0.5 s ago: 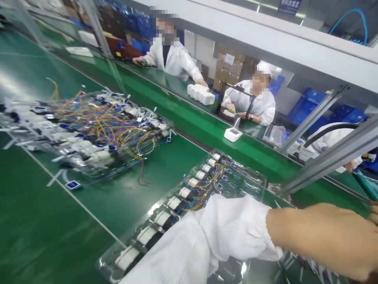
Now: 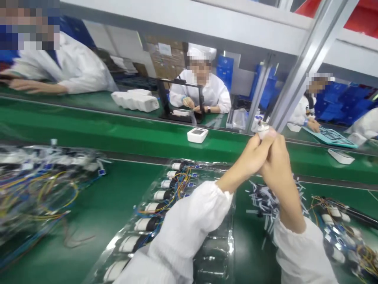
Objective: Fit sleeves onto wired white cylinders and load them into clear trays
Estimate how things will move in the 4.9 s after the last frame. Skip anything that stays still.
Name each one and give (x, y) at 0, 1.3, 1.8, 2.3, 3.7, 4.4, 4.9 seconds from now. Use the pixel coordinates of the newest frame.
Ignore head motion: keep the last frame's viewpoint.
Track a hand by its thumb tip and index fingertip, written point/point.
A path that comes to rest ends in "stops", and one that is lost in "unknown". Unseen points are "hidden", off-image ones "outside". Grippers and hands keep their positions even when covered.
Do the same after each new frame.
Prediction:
white cylinder with colored wires: (264, 131) hidden (269, 141) (262, 134) (260, 142) hidden hidden
black connector with translucent sleeves: hidden (269, 176) (294, 154) hidden hidden hidden hidden
right hand: (265, 146)/(260, 133) (263, 181)/(262, 180) (300, 150)/(294, 142) unknown

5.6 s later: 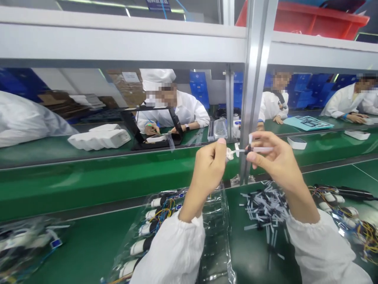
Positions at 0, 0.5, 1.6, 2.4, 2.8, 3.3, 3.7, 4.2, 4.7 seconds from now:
white cylinder with colored wires: (229, 155) (251, 161) (236, 153) (239, 158) (243, 158) (262, 179) (231, 270) outside outside
black connector with translucent sleeves: (249, 150) (265, 146) (262, 152) (261, 157) (261, 156) (268, 159) hidden hidden hidden
left hand: (226, 140)/(226, 163) (242, 154)/(238, 149) (244, 154)/(239, 151) (237, 160)/(243, 161) (234, 162)/(245, 162) (239, 183)/(241, 174) (152, 250)/(153, 270) outside outside
right hand: (244, 157)/(250, 139) (270, 134)/(272, 139) (246, 153)/(246, 154) (250, 151)/(247, 161) (250, 156)/(244, 161) (259, 148)/(262, 156) unknown

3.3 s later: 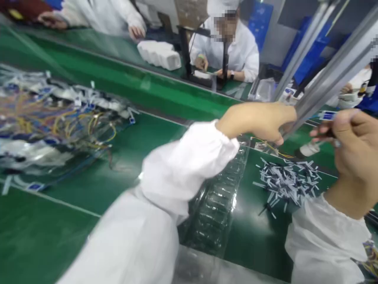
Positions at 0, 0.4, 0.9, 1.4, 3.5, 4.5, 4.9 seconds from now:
white cylinder with colored wires: (308, 149) (255, 194) (187, 257) (181, 269) hidden hidden hidden
white cylinder with colored wires: hidden hidden hidden hidden hidden (372, 221) (358, 211)
left hand: (278, 142)/(286, 135) (200, 147)/(198, 160) (153, 237)/(156, 248) (149, 231)/(157, 243) unknown

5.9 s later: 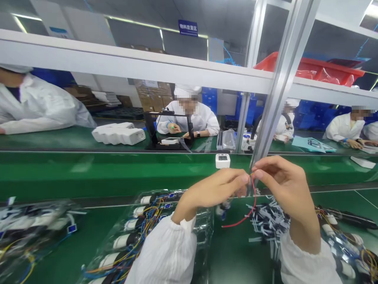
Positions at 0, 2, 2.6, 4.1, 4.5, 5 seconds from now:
white cylinder with colored wires: (224, 207) (229, 162) (160, 146) (238, 172) stops
left hand: (253, 176)/(247, 194) (214, 154)/(222, 153) (148, 134)/(170, 141) (237, 154)/(239, 175) (239, 151)/(239, 174) (234, 153)/(238, 175)
right hand: (256, 170)/(256, 168) (272, 182)/(270, 176) (256, 215)/(253, 206) (243, 171)/(245, 173) stops

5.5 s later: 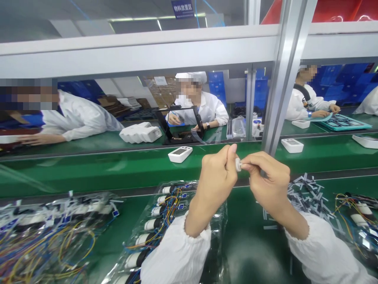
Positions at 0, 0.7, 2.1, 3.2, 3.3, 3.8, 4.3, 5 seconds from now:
white cylinder with colored wires: (237, 164) (234, 161) (237, 153) (244, 154) (244, 155) (245, 158) (248, 158) (244, 159)
black connector with translucent sleeves: (259, 160) (256, 153) (265, 153) (273, 160) (274, 161) hidden hidden hidden
left hand: (236, 147)/(237, 166) (234, 141)/(235, 159) (244, 148)/(243, 146) (249, 155)/(249, 151) (248, 156)/(250, 154) (243, 159)/(250, 159) (246, 157)/(253, 160) (240, 160)/(250, 164)
right hand: (248, 160)/(241, 170) (251, 158)/(256, 148) (249, 154)/(249, 157) (253, 157)/(250, 159) (253, 157)/(250, 160) (253, 159)/(248, 167) (256, 158)/(250, 167) (257, 161)/(251, 170)

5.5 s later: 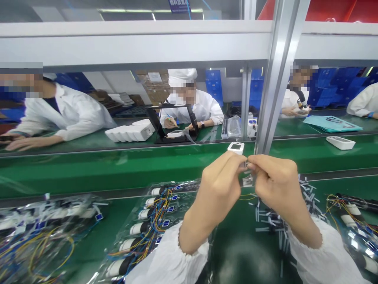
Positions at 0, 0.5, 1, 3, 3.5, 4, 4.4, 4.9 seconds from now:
white cylinder with colored wires: (244, 166) (237, 159) (246, 165) outside hidden hidden hidden hidden
white cylinder with colored wires: hidden hidden hidden hidden hidden hidden (365, 215) (361, 206)
left hand: (238, 163)/(250, 166) (233, 158)/(242, 159) (242, 163)/(253, 169) (199, 246)/(196, 234) unknown
right hand: (260, 164)/(248, 174) (252, 153)/(245, 166) (257, 161)/(250, 170) (258, 270)/(238, 226) outside (339, 203)/(331, 198) (372, 181)/(363, 180) outside

